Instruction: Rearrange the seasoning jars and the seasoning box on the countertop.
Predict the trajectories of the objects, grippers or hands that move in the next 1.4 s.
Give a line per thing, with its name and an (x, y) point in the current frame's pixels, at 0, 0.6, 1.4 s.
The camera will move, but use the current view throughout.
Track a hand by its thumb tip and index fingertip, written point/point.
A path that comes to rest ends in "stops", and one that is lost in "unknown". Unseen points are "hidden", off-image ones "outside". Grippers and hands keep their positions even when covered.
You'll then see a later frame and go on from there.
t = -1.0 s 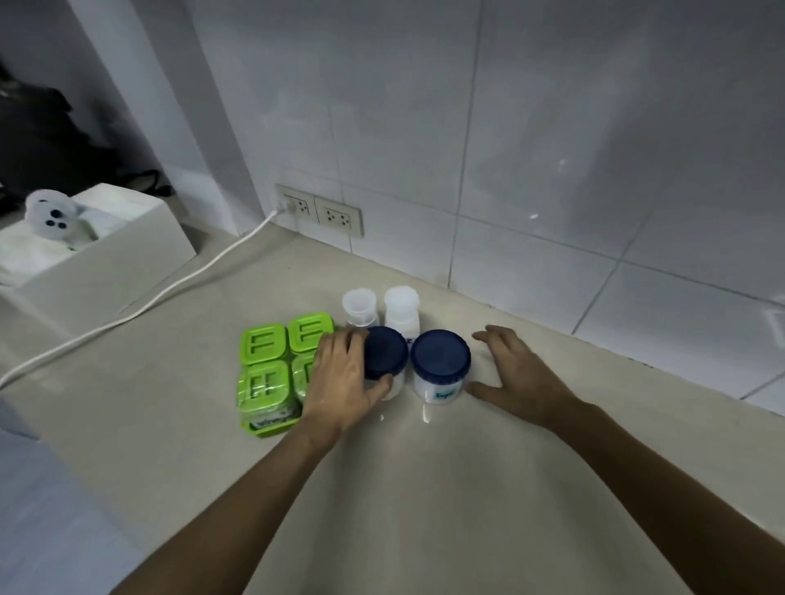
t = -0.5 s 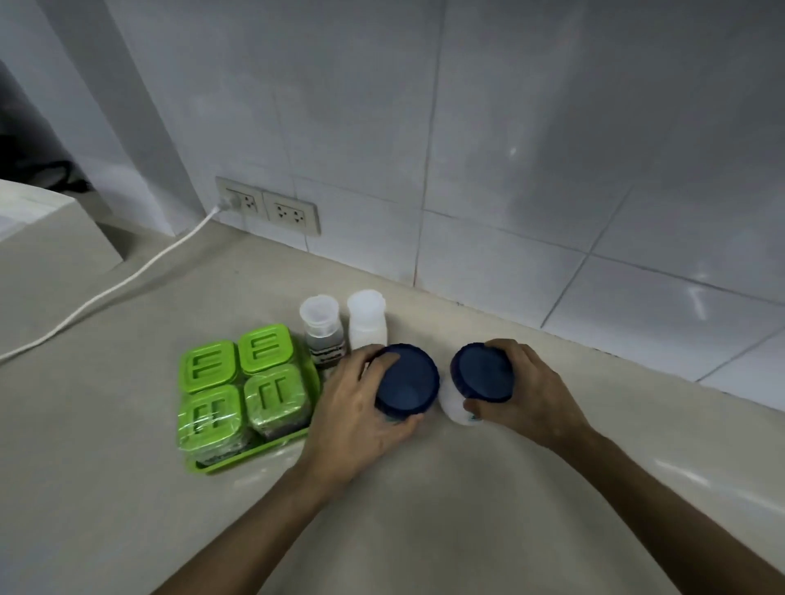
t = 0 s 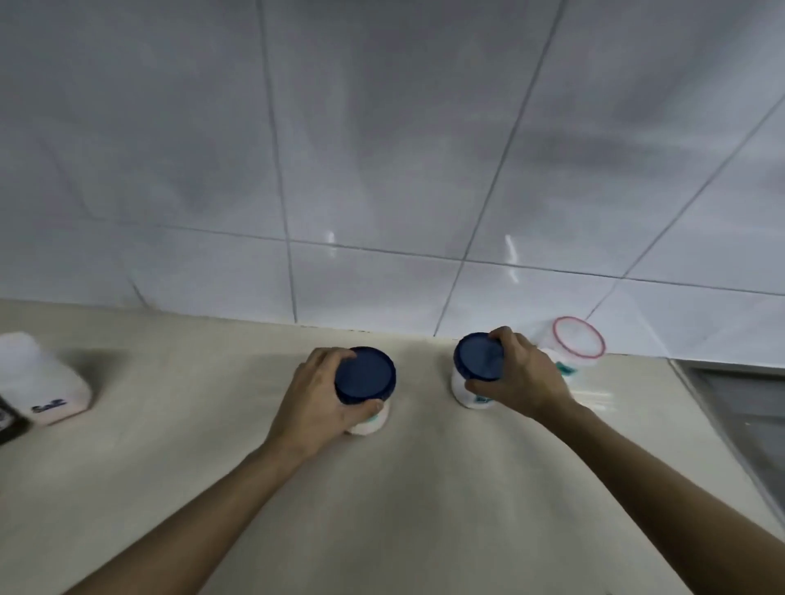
white jar with blue lid: (365, 386) (491, 341) (466, 345)
white jar with blue lid: (477, 368) (534, 347) (520, 352)
left hand: (384, 406)/(358, 354) (496, 355)/(471, 311) (250, 457)/(259, 435)
right hand: (469, 387)/(491, 341) (520, 359)/(538, 327) (387, 443)/(381, 419)

